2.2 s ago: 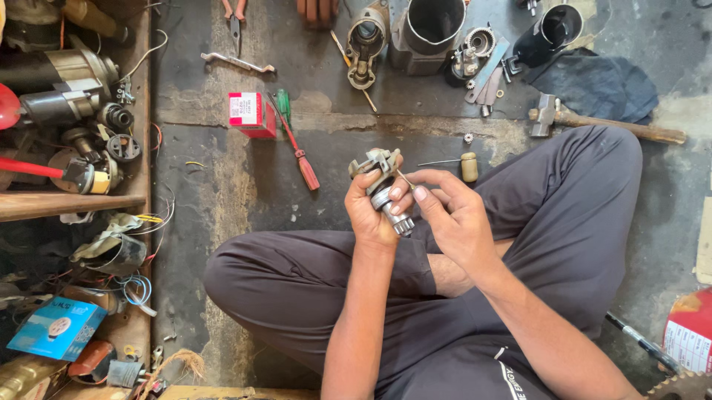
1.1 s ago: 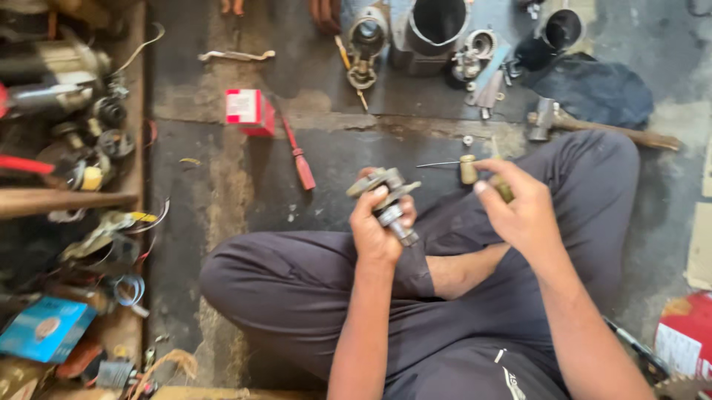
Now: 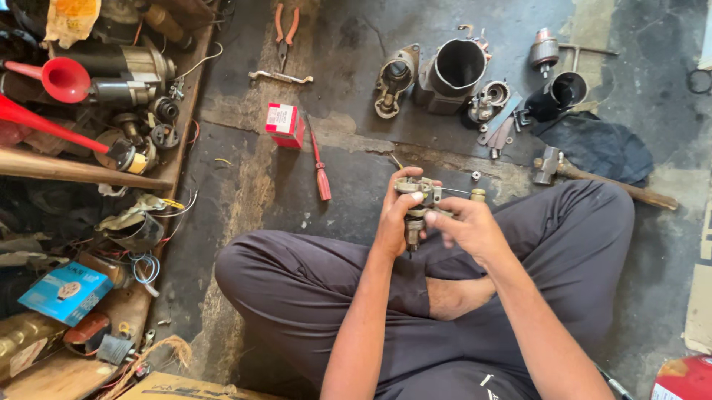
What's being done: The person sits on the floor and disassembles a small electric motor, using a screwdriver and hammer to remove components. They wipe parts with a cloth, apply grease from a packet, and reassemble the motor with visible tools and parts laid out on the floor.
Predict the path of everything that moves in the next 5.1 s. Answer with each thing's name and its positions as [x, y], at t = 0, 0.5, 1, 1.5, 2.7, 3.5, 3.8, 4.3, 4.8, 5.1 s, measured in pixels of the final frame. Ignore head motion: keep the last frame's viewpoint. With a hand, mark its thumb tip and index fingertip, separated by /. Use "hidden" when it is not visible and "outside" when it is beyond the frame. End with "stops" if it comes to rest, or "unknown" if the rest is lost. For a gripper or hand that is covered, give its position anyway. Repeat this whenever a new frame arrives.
metal shaft with round gear housing: [414, 189] [410, 183] [418, 188] [416, 191] [402, 180] [361, 148] [358, 153] [371, 155] [398, 156] [398, 156]
silver pinion drive gear: [414, 228] [411, 222] [415, 225] [416, 231] [407, 216] [424, 210] [409, 192] [440, 219] stops
small forked lever: [435, 197] [434, 194] hidden hidden [434, 187] [448, 133] stops
dark blue-grey cloth: [601, 148] [601, 148] [601, 148] [601, 148] [601, 148] [601, 148] [601, 148] [601, 148] [703, 136] [561, 192]
left hand: [415, 194]/[416, 170] [419, 190]/[419, 169] [406, 195]/[419, 174] [427, 183]/[426, 179] [378, 173]/[411, 160] [335, 141]/[351, 130] [332, 149]/[358, 135] [390, 151]/[362, 148] [371, 142]/[433, 127] [507, 184]/[560, 181]
right hand: [429, 216]/[426, 211] [435, 212]/[432, 204] [433, 218]/[428, 202] [434, 221]/[431, 208] [438, 194]/[437, 179] [420, 220]/[424, 219] [417, 189]/[425, 174] [613, 152]/[644, 130] [705, 153]/outside [567, 174]/[581, 173]

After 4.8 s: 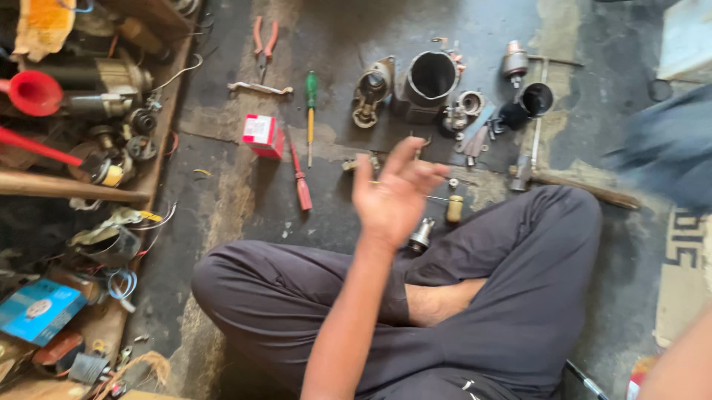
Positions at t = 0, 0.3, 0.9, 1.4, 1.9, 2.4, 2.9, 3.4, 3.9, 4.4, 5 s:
metal shaft with round gear housing: [358, 164] [358, 164] [358, 164] [358, 164] [393, 163] [388, 159] [409, 185] [272, 160] [341, 198] [329, 189] [332, 178]
dark blue-grey cloth: [667, 150] [540, 203] [518, 188] [627, 195] [610, 220] [523, 222] [432, 205] [458, 240] [416, 216] [462, 237] [420, 211]
left hand: [358, 154]/[418, 140] [489, 195]/[539, 192] [470, 219]/[479, 208] [363, 161]/[395, 143] [375, 175]/[382, 146] [397, 156]/[376, 133] [413, 161]/[402, 170] [282, 135]/[306, 144] [394, 173]/[389, 181] [376, 162]/[378, 170] [401, 172]/[399, 180]
right hand: [670, 166]/[684, 146] [545, 186]/[558, 185] [542, 188]/[548, 167] [710, 207]/[661, 176] [667, 216]/[626, 202] [514, 233]/[516, 208] [412, 211]/[410, 198] [463, 253]/[459, 250] [402, 234]/[408, 237] [457, 231]/[445, 211] [413, 195]/[404, 199]

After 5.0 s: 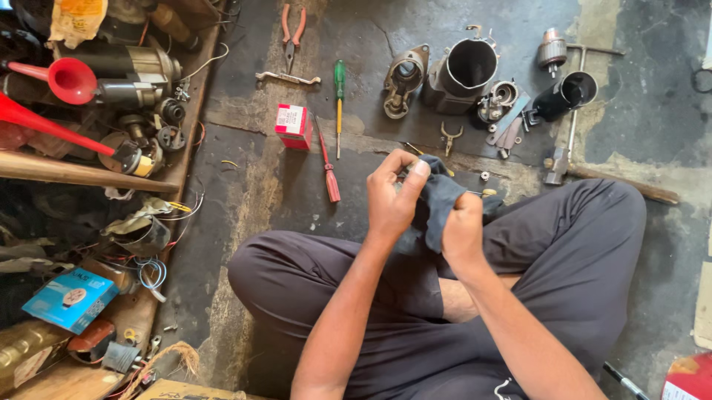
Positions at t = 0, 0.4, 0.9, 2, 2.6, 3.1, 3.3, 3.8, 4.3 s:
metal shaft with round gear housing: [405, 176] [404, 171] [420, 177] [426, 182] [436, 191] [423, 175] [426, 181] [430, 188] [433, 188]
dark blue-grey cloth: [438, 203] [452, 182] [449, 196] [471, 201] [469, 215] [463, 178] [457, 188] [459, 193] [493, 192]
left hand: [423, 164]/[420, 172] [421, 160]/[418, 169] [434, 173]/[430, 172] [442, 174]/[441, 172] [448, 183]/[445, 181] [439, 171]/[436, 169] [444, 179]/[442, 171] [446, 185]/[439, 179] [434, 173]/[435, 172]
right hand: [432, 187]/[423, 191] [432, 201]/[438, 183] [443, 186]/[439, 180] [434, 212]/[440, 198] [468, 184]/[455, 179] [444, 206]/[447, 188] [442, 207]/[444, 196] [454, 207]/[452, 193] [516, 178]/[498, 172]

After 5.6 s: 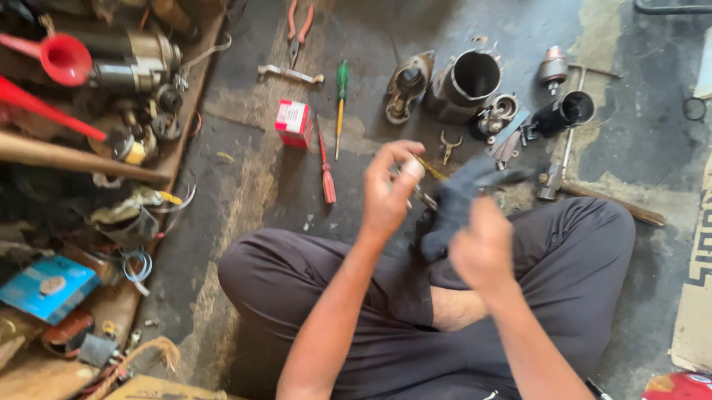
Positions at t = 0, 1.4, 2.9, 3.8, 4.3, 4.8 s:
dark blue-grey cloth: [462, 200] [437, 171] [422, 194] [422, 209] [424, 217] [426, 224]
left hand: [414, 169]/[412, 169] [420, 159]/[423, 159] [410, 162]/[413, 163] [417, 170]/[417, 171] [420, 174]/[417, 172] [425, 182]/[420, 176]
right hand: [464, 228]/[468, 226] [429, 195]/[432, 180] [422, 201]/[433, 195] [424, 201]/[428, 181] [431, 205]/[429, 183] [438, 210]/[424, 197]

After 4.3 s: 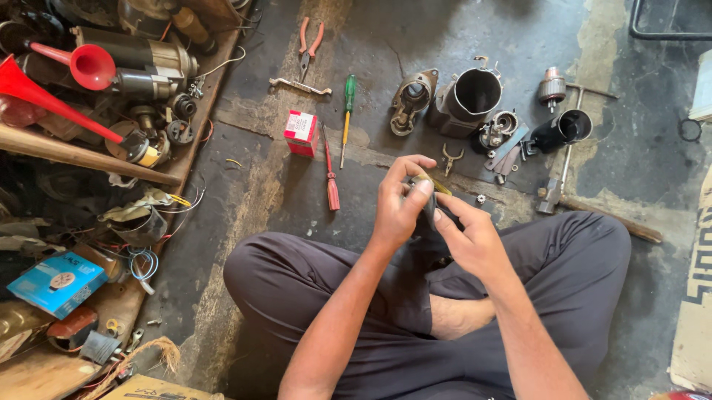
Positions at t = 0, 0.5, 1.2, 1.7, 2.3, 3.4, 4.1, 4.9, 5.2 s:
metal shaft with round gear housing: [417, 186] [417, 196] [428, 201] [427, 203] [427, 202] [433, 206] [415, 197] [390, 191] [395, 195]
dark blue-grey cloth: [429, 228] [431, 236] [440, 239] [439, 234] [439, 230] [444, 238] [427, 250] [448, 246] [449, 240]
left hand: [427, 185]/[424, 184] [432, 192]/[426, 187] [443, 204]/[434, 193] [442, 200]/[435, 195] [442, 202]/[436, 196] [448, 208]/[439, 198] [422, 195]/[422, 195] [380, 168]/[390, 167] [388, 178]/[401, 180]
right hand: [437, 216]/[435, 195] [443, 221]/[430, 209] [430, 223]/[436, 216] [440, 227]/[440, 217] [447, 232]/[448, 221] [450, 232]/[453, 220] [434, 234]/[438, 226] [464, 223]/[462, 228] [422, 226]/[428, 224]

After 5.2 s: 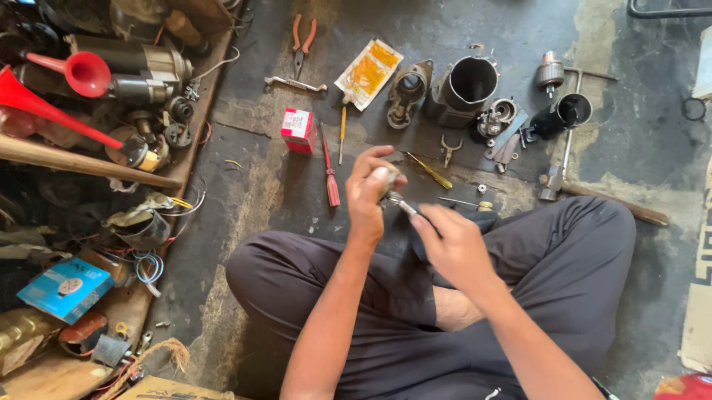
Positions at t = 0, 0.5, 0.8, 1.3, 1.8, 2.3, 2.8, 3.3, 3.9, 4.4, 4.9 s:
metal shaft with round gear housing: [389, 189] [405, 196] [404, 188] [418, 193] [405, 178] [443, 200] [451, 207] [450, 208] [438, 201] [437, 196] [384, 174]
dark blue-grey cloth: [445, 231] [446, 174] [440, 224] [437, 219] [442, 228] [460, 218] [516, 197] [485, 232] [461, 228] [470, 234] [593, 187]
left hand: [381, 171]/[394, 173] [384, 166]/[413, 170] [377, 167]/[406, 168] [390, 171]/[422, 170] [371, 168]/[402, 159] [463, 226]/[449, 176] [482, 242]/[457, 177] [459, 234]/[453, 164] [459, 215]/[429, 158] [470, 212]/[432, 155] [413, 180]/[388, 149]
right hand: [417, 218]/[424, 216] [430, 198]/[434, 173] [442, 217]/[441, 203] [421, 227]/[427, 208] [427, 226]/[439, 233] [459, 209]/[460, 194] [544, 174]/[542, 161] [491, 205]/[492, 184] [461, 237]/[453, 220] [481, 218]/[480, 206] [644, 180]/[659, 161]

